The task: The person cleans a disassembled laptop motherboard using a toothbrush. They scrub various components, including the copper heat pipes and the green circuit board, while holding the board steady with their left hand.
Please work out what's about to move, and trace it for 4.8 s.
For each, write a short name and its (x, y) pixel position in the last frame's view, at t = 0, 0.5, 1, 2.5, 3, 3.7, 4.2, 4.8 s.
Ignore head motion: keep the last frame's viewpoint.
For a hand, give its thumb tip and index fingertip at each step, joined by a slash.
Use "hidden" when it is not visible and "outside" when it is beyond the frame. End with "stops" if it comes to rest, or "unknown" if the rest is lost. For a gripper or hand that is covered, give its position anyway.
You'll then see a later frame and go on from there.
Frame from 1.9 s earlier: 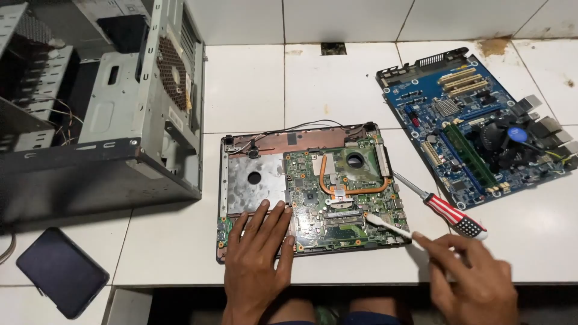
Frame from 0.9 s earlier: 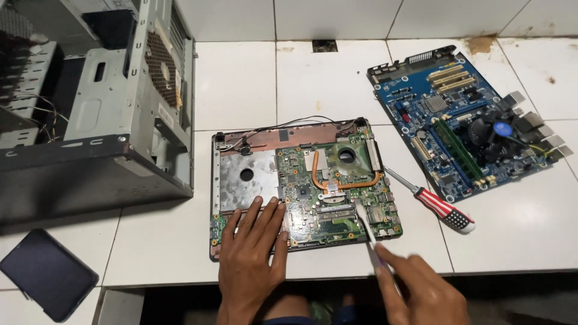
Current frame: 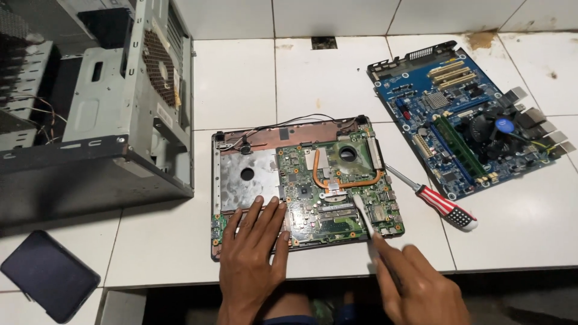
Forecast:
white and purple toothbrush: (374, 238) (404, 241) (407, 231) (420, 259) (420, 270) (407, 246) (427, 248) (403, 224)
right hand: (378, 262)/(376, 234) (413, 262)/(405, 252) (418, 245)/(412, 226) (430, 277)/(423, 256) (430, 295)/(425, 267) (411, 265)/(410, 246) (437, 259)/(431, 245) (411, 241)/(407, 220)

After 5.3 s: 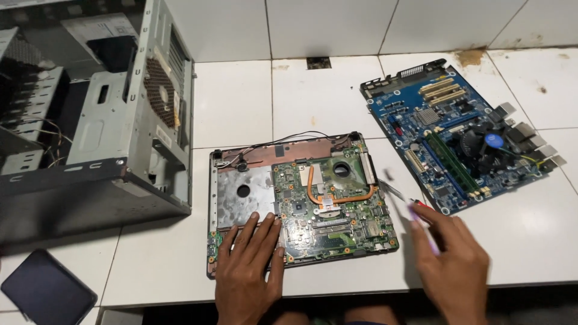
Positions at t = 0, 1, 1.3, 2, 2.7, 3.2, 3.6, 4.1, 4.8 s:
white and purple toothbrush: (412, 211) (386, 192) (390, 204) (436, 198) (421, 146) (373, 205) (325, 268) (389, 225) (370, 276)
open laptop base with green motherboard: (298, 201) (298, 201) (298, 201) (298, 201) (298, 201) (296, 207) (307, 199) (304, 196) (321, 192)
blue desktop motherboard with fan: (455, 135) (455, 135) (455, 135) (455, 135) (472, 120) (465, 140) stops
left hand: (281, 247)/(280, 221) (281, 247)/(279, 222) (281, 248)/(280, 223) (294, 257)/(279, 223) (293, 252)/(280, 222) (284, 253)/(280, 220) (260, 202)/(279, 183) (277, 246)/(259, 217) (288, 266)/(275, 222)
right hand: (413, 227)/(415, 205) (390, 200)/(387, 187) (393, 214)/(392, 200) (428, 222)/(444, 204) (422, 148)/(439, 152) (367, 218)/(382, 204) (323, 280)/(353, 258) (386, 236)/(388, 215) (381, 289)/(374, 277)

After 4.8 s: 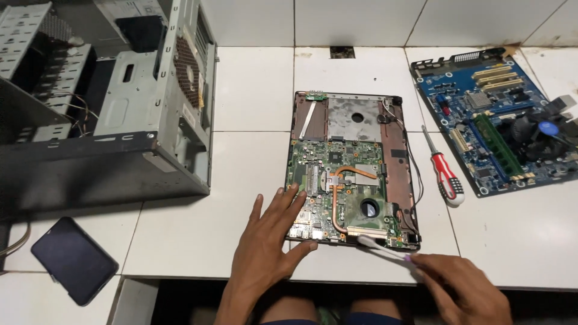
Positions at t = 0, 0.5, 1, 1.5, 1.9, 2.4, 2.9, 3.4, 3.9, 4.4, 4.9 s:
white and purple toothbrush: (405, 256) (413, 253) (429, 255) (435, 252) (456, 252) (450, 259) (427, 248) (416, 240) (363, 258) (342, 251) (335, 242)
left hand: (316, 243)/(304, 195) (323, 248)/(313, 203) (324, 247)/(314, 205) (320, 244)/(313, 201) (320, 246)/(313, 204) (320, 247)/(314, 206) (319, 246)/(313, 206) (319, 245)/(314, 204) (318, 246)/(312, 204) (311, 242)/(311, 201) (317, 242)/(290, 189)
right hand: (417, 271)/(410, 257) (429, 267)/(422, 254) (440, 260)/(439, 255) (445, 261)/(445, 250) (468, 255)/(470, 247) (463, 260)/(460, 254) (446, 263)/(437, 249) (444, 255)/(429, 242) (386, 267)/(374, 255) (362, 265)/(351, 249) (345, 271)/(338, 247)

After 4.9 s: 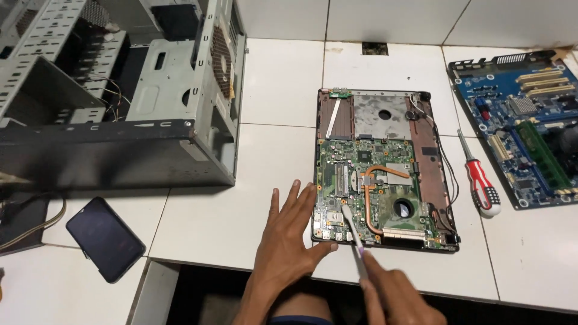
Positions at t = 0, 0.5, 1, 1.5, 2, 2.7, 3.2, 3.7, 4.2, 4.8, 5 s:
white and purple toothbrush: (359, 246) (341, 242) (328, 254) (326, 253) (351, 241) (378, 221) (390, 234) (368, 240) (384, 249) (399, 256) (414, 256)
left hand: (339, 243)/(315, 187) (336, 244)/(315, 188) (327, 240)/(315, 187) (333, 242)/(315, 189) (336, 244)/(314, 189) stops
right hand: (367, 276)/(362, 251) (346, 266)/(346, 243) (330, 285)/(334, 257) (324, 285)/(330, 260) (353, 270)/(355, 242) (420, 247)/(381, 218) (426, 254)/(400, 231) (399, 270)/(381, 237) (425, 273)/(395, 243) (431, 280)/(410, 254) (449, 278)/(426, 252)

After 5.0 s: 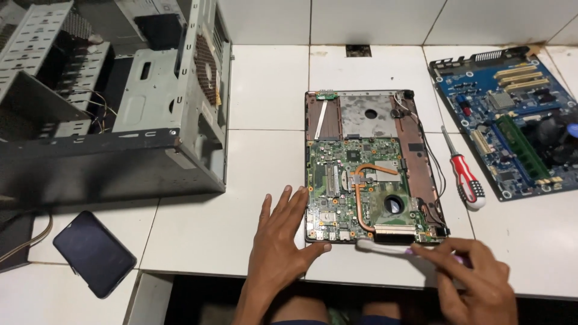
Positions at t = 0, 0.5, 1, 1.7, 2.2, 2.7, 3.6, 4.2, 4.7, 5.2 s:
white and purple toothbrush: (406, 251) (378, 259) (363, 273) (356, 259) (370, 237) (328, 240) (361, 252) (350, 248) (353, 254) (394, 249)
right hand: (442, 271)/(418, 246) (404, 286)/(379, 260) (366, 310)/(365, 282) (370, 290)/(358, 261) (411, 263)/(382, 236) (342, 268)/(332, 241) (372, 282)/(365, 255) (354, 276)/(352, 253) (362, 285)/(356, 258) (423, 278)/(399, 250)

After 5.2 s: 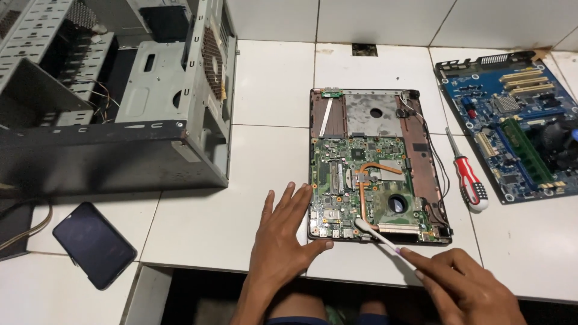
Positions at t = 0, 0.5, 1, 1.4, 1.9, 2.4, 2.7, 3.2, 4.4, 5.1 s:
white and purple toothbrush: (396, 248) (360, 252) (353, 211) (352, 207) (365, 252) (381, 261) (437, 246) (435, 223) (475, 253) (444, 180)
right hand: (424, 278)/(401, 249) (369, 278)/(365, 256) (352, 247)/(354, 219) (349, 242)/(352, 215) (378, 285)/(375, 249) (398, 286)/(391, 260) (471, 270)/(456, 245) (463, 247)/(448, 222) (508, 269)/(494, 252) (459, 197)/(458, 182)

